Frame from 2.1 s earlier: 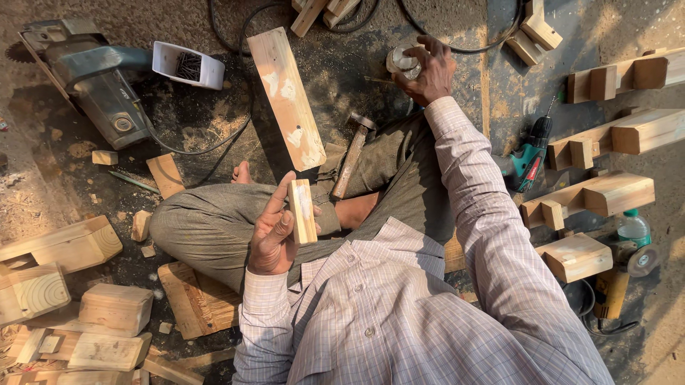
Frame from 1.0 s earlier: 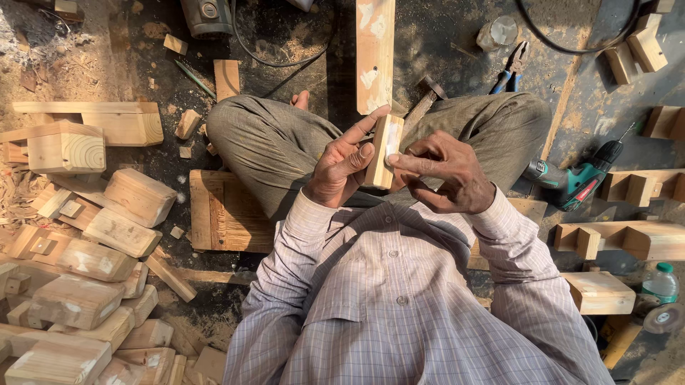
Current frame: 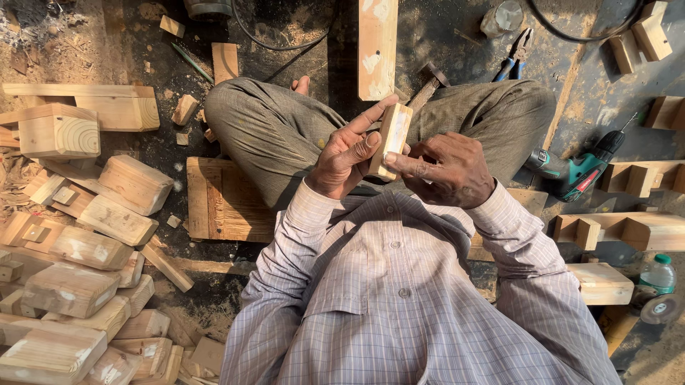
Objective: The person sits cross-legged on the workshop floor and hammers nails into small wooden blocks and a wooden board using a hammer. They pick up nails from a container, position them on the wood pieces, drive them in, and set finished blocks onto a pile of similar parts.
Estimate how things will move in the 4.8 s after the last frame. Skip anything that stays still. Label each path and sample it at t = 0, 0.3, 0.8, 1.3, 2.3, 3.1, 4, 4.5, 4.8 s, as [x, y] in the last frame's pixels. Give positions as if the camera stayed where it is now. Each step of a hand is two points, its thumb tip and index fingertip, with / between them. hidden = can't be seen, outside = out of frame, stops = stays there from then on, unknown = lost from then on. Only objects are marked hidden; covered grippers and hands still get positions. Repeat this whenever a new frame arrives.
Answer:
small wooden strip: [391, 142] [388, 144] [388, 140] [380, 107] [379, 74] stops
left hand: [374, 138]/[393, 100] [371, 141]/[389, 105] [373, 138]/[388, 102] [367, 111]/[361, 93] [356, 75]/[357, 77] [355, 77]/[353, 79] [357, 78]/[352, 72] stops
right hand: [402, 169]/[386, 157] [402, 163]/[395, 140] [409, 173]/[416, 145] [405, 134]/[463, 102] [409, 77]/[437, 54] [406, 75]/[436, 52] [403, 77]/[428, 53] [404, 77]/[422, 54] [403, 77]/[420, 54]

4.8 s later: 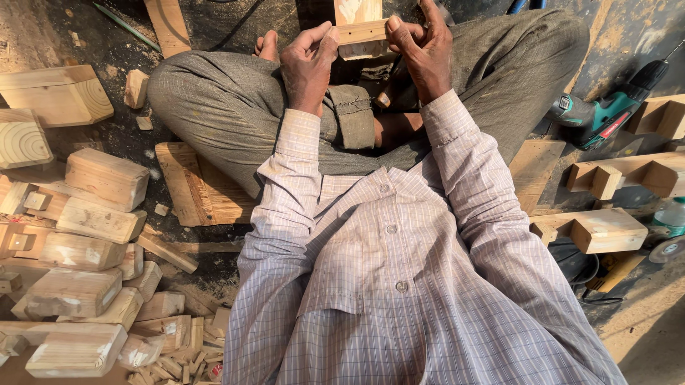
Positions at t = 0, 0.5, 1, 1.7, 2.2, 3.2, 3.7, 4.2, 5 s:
wooden-handled hammer: [393, 80] [393, 80] [393, 80] [393, 80] [393, 80] [393, 80] [393, 80] [393, 80] [427, 37]
left hand: [334, 34]/[330, 24] [335, 31]/[329, 23] [334, 32]/[331, 23] [335, 33]/[330, 24] [316, 28]/[317, 25] [304, 31]/[297, 12] outside outside outside
right hand: [395, 26]/outside [399, 22]/outside [395, 24]/outside [395, 25]/outside outside outside [420, 19]/outside [415, 16]/outside [433, 14]/outside

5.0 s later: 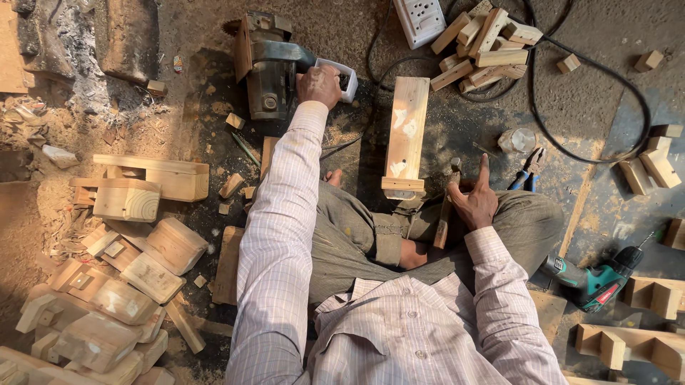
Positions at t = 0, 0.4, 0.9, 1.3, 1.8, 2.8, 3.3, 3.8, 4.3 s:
wooden-handled hammer: [445, 209] [455, 202] [459, 199] [473, 195] [470, 223] [473, 235] [472, 236] [472, 231] [473, 227]
left hand: [339, 74]/[336, 73] [343, 84]/[338, 75] [342, 85]/[336, 76] [341, 83]/[338, 84] [342, 88]/[345, 79] [397, 190]/[405, 185] [400, 192]/[407, 187] [395, 202]/[403, 174] [385, 199]/[390, 167]
right hand: [452, 185]/[490, 155] [455, 179]/[488, 150] [471, 176]/[498, 147] [465, 179]/[508, 153] [459, 202]/[470, 164] [457, 222]/[454, 218] [456, 223]/[448, 212] [462, 222]/[455, 215] [473, 221]/[461, 211]

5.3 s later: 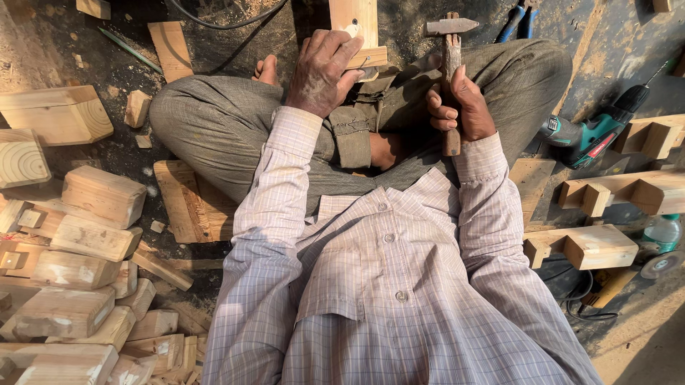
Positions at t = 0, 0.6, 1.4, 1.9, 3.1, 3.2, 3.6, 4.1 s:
wooden-handled hammer: [452, 77] [436, 74] [418, 86] [403, 83] [398, 82] [425, 85] [445, 96] [427, 72]
left hand: [359, 77]/[358, 40] [359, 73]/[359, 45] [361, 70]/[362, 42] [359, 69]/[363, 43] [359, 66]/[365, 42] [360, 70]/[362, 43] [361, 66]/[363, 42] [355, 61]/[370, 43]
right hand: [466, 70]/[441, 71] [423, 98]/[427, 73] [413, 116]/[444, 74] [411, 116]/[433, 73] [412, 116]/[429, 76] [420, 117]/[450, 80] [421, 111]/[450, 74] [423, 105]/[448, 67]

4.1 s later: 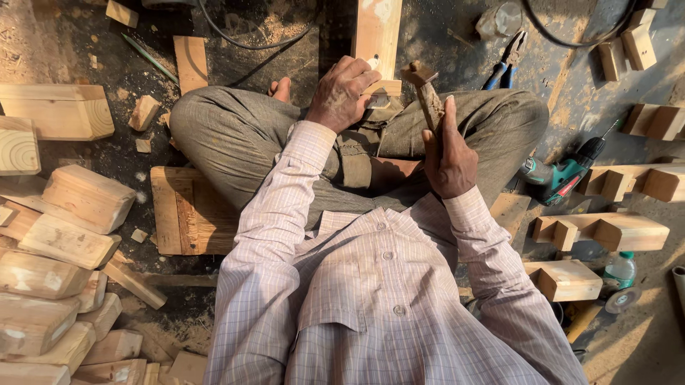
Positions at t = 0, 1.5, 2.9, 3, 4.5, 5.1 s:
wooden-handled hammer: [430, 105] [463, 91] [464, 80] [464, 78] [464, 74] [462, 85]
left hand: [363, 91]/[379, 76] [349, 100]/[356, 75] unknown
right hand: [425, 134]/[450, 102] [453, 113]/[477, 87] [456, 102]/[476, 74] [455, 100]/[474, 73] [456, 96]/[473, 70] [453, 107]/[473, 80]

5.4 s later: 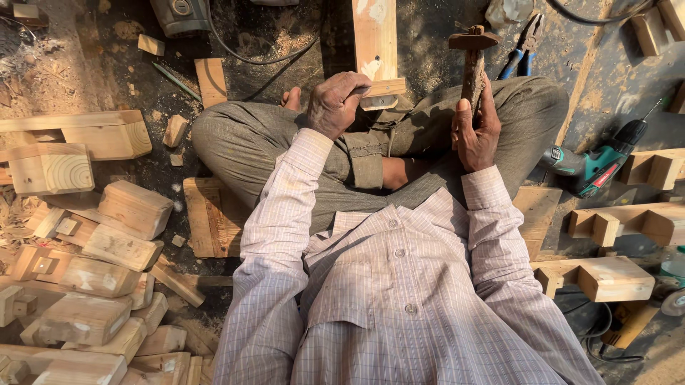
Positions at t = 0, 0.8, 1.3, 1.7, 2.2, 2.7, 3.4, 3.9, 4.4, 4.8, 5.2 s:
small wooden strip: [382, 88] [382, 88] [382, 88] [382, 88] [382, 88] [382, 88] [382, 88] [382, 88] [384, 69] [411, 113] [442, 155]
long wooden board with block end: [375, 35] [375, 35] [375, 35] [375, 35] [375, 35] [375, 35] [375, 35] [375, 35] [370, 56] [405, 123] [410, 172]
wooden-handled hammer: [472, 79] [470, 76] [466, 74] [448, 92] [393, 107] [416, 108] [404, 111] [421, 97] [434, 86] [485, 151] hidden
left hand: [363, 90]/[365, 81] [354, 103]/[362, 68] [360, 99]/[367, 75] [362, 97]/[368, 74] [358, 94]/[368, 72] [360, 95]/[370, 75] [364, 95]/[370, 74] [364, 99]/[373, 75] [382, 82]/[374, 64] [404, 122]/[405, 112] [427, 149]/[431, 145]
right hand: [463, 102]/[484, 71] [465, 101]/[485, 72] [463, 100]/[484, 70] [448, 116]/[473, 85] [414, 133]/[425, 95] [423, 135]/[440, 100] [413, 130]/[427, 94] [427, 124]/[452, 88] [427, 103]/[470, 64] [395, 112]/[457, 60] [438, 117]/[481, 66]

